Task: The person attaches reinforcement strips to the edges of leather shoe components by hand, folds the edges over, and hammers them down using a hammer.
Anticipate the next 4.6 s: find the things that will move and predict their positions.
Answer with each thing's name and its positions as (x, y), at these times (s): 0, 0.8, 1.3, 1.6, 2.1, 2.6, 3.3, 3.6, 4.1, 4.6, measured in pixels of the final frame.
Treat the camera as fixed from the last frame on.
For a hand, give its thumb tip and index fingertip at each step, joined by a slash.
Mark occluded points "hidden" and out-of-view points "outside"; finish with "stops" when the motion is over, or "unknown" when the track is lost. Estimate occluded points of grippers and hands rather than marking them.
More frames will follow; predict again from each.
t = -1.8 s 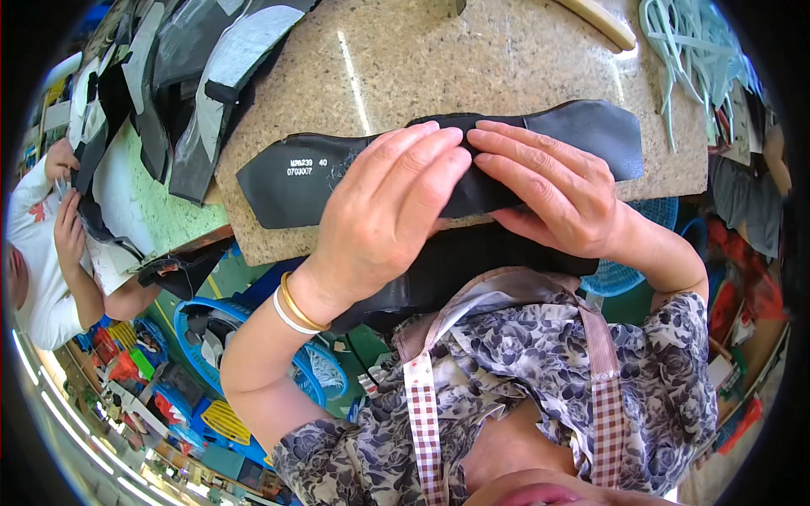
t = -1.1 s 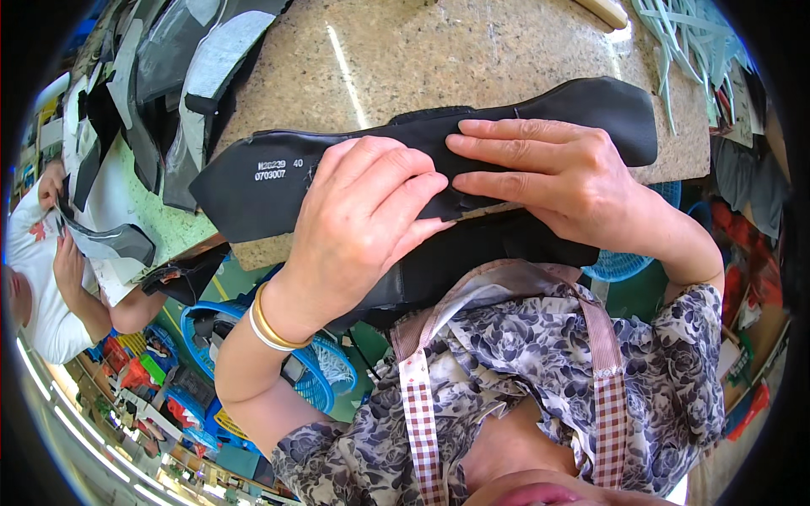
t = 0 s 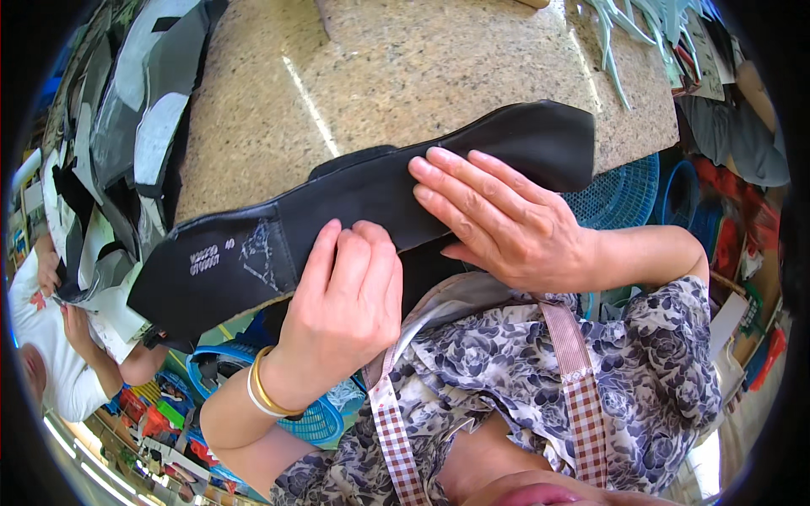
black leather shoe upper with grey backing: (373, 209) (406, 191) (402, 168) (288, 91) (357, 190) (382, 271) stops
black leather shoe upper with grey backing: (162, 133) (162, 133) (162, 133) (162, 133) (162, 133) (172, 117) (147, 235) (186, 348) (312, 216) (334, 231)
black leather shoe upper with grey backing: hidden hidden hidden hidden hidden hidden (138, 133) (130, 118) stops
left hand: (374, 265)/(365, 242) (373, 264)/(384, 220) (306, 273)/(279, 210) (280, 224)/(281, 97) (316, 285)/(309, 193) (192, 108)/(153, 103) (133, 222)/(127, 214) (154, 353)/(147, 338) (334, 159)/(317, 126) (398, 158)/(402, 131)
right hand: (463, 247)/(428, 185) (454, 250)/(429, 221) (470, 196)/(451, 174) (314, 48)/(297, 46) (423, 262)/(442, 215) (261, 145)/(237, 134) (141, 133)/(134, 161) (64, 290)/(107, 251) (425, 107)/(429, 80) outside

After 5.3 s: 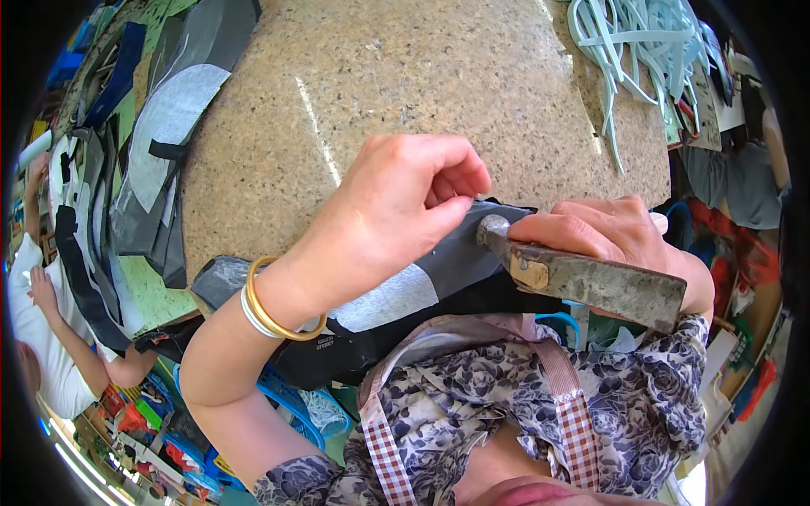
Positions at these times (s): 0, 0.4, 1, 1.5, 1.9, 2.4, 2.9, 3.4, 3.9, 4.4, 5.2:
black leather shoe upper with grey backing: (386, 285) (400, 275) (424, 281) (411, 276) (432, 268) (436, 275) (402, 286) (396, 294) (401, 291) (433, 273) (409, 262)
hammer with wooden handle: (570, 253) (570, 226) (570, 197) (556, 205) (551, 225) (524, 239) (503, 270) (471, 297) (512, 249) (502, 241) (444, 306)
left hand: (468, 208)/(479, 189) (451, 188)/(460, 174) (450, 218)/(460, 196) (432, 225)/(439, 205) (429, 241)/(435, 226) (413, 265)/(413, 241) (370, 277)/(375, 252) (368, 284)/(374, 270) (337, 302)/(343, 293) (369, 273)/(372, 258) (317, 298)/(311, 278)
right hand: (542, 318)/(521, 229) (539, 252)/(520, 201) (519, 232)/(515, 181) (522, 234)/(509, 183) (515, 237)/(491, 187) (510, 261)/(490, 213) (489, 284)/(466, 225) (454, 309)/(418, 259) (431, 304)/(393, 260) (471, 270)/(444, 240) (403, 319)/(390, 281)

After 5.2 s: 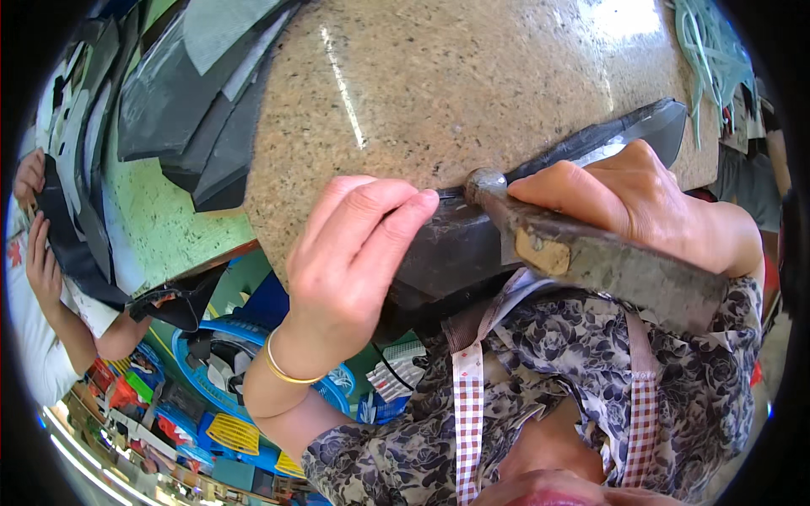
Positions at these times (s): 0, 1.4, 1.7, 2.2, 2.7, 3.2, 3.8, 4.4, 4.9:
black leather shoe upper with grey backing: (519, 196) (572, 180) (533, 192) (533, 192) (533, 192) (533, 192) (481, 202) (495, 143) (506, 187)
hammer with wooden handle: (570, 243) outside stops
pale blue reinforcement strip: hidden hidden (541, 166) (503, 170) (535, 164) (515, 165) (474, 175) (507, 146) (507, 146)
left hand: (410, 229)/(411, 200) (572, 291)/(625, 189) (580, 189)/(591, 153) (453, 189)/(448, 171) (449, 211)/(501, 171) (442, 189)/(404, 154) (327, 194)/(307, 182) (496, 279)/(503, 208) (489, 223)/(481, 213)

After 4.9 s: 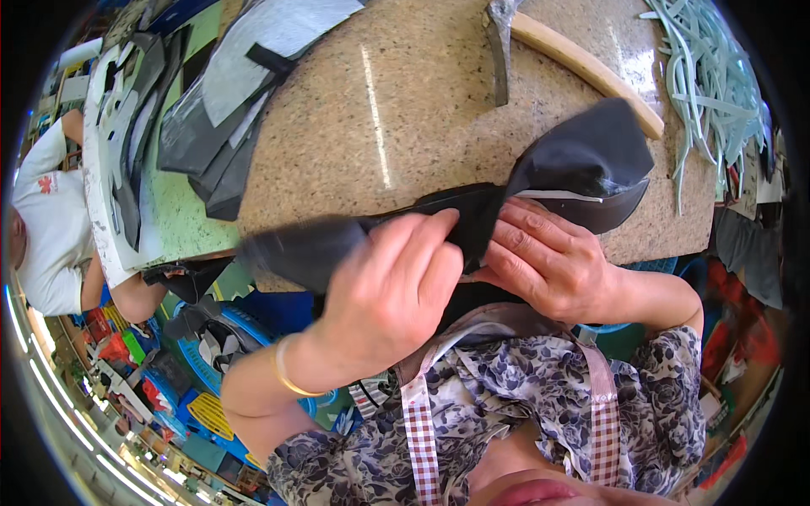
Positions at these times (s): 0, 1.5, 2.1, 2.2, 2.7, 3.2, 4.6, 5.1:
black leather shoe upper with grey backing: (462, 228) (473, 223) (505, 216) (499, 225) (462, 238) (457, 245) (449, 231) (455, 228)
left hand: (442, 255)/(434, 246) (509, 263)/(502, 264) (525, 173)/(521, 172) (552, 199)/(543, 181) (541, 268)/(568, 196) (395, 304)/(428, 250) (370, 302)/(363, 234) (434, 267)/(458, 239)
right hand: (496, 264)/(486, 231) (592, 244)/(588, 226) (579, 227)/(576, 199) (576, 230)/(572, 196) (604, 240)/(612, 173) (574, 267)/(588, 189) (472, 284)/(434, 239) (499, 268)/(484, 223)

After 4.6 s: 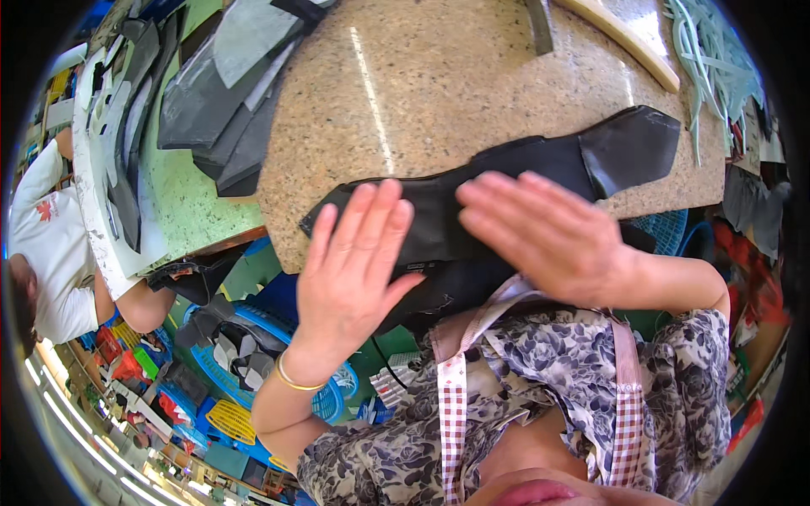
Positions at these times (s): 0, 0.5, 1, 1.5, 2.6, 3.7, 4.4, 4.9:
black leather shoe upper with grey backing: (494, 190) (516, 186) (497, 188) (519, 182) (523, 181) (514, 191) (521, 186) (468, 194)
left hand: (408, 277)/(401, 200) (480, 230)/(513, 193) (462, 253)/(479, 210) (472, 211)/(484, 196) (485, 199)/(480, 188) (474, 245)/(498, 213) (484, 246)/(515, 220) (529, 242)/(558, 167)
right hand: (520, 245)/(482, 198) (546, 226)/(536, 176) (539, 231)/(526, 205) (537, 241)/(530, 207) (523, 209)/(532, 192) (531, 204)/(535, 196) (558, 244)/(553, 221) (581, 214)/(576, 173)

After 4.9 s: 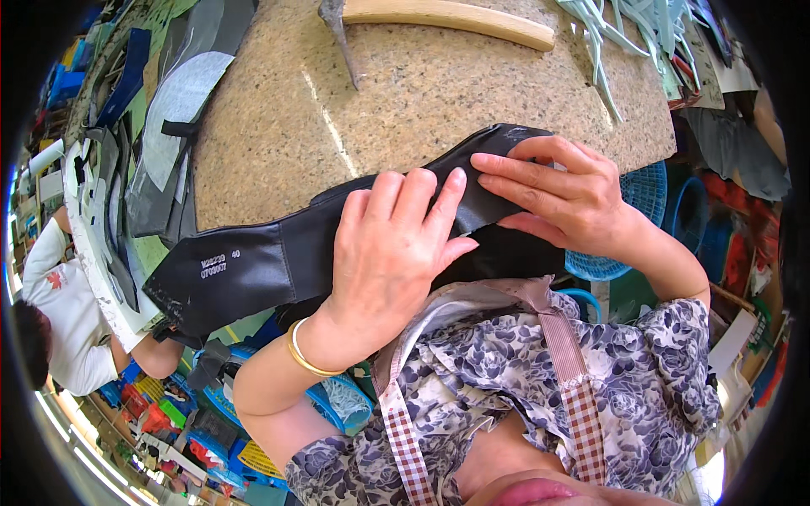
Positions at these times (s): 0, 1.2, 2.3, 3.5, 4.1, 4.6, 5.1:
black leather shoe upper with grey backing: (361, 228) (364, 215) (401, 250) (411, 275) stops
black leather shoe upper with grey backing: (180, 111) (180, 111) (180, 111) (209, 184) (308, 254) (361, 226) (357, 216)
black leather shoe upper with grey backing: hidden hidden hidden (284, 96) (214, 148) stops
hammer with wooden handle: (418, 11) (418, 11) (418, 11) (418, 11) (418, 11) (393, 14) (543, 119)
left hand: (458, 252)/(463, 174) (442, 148)/(435, 146) (427, 301)/(438, 276) (221, 161)/(215, 153) (322, 223)/(347, 181) (412, 168)/(431, 139) (407, 180)/(429, 159)
right hand: (514, 210)/(487, 173) (509, 177)/(507, 162) (506, 259)/(478, 250) (263, 96)/(246, 88) (396, 191)/(381, 165) (383, 17)/outside (505, 152)/(484, 99)

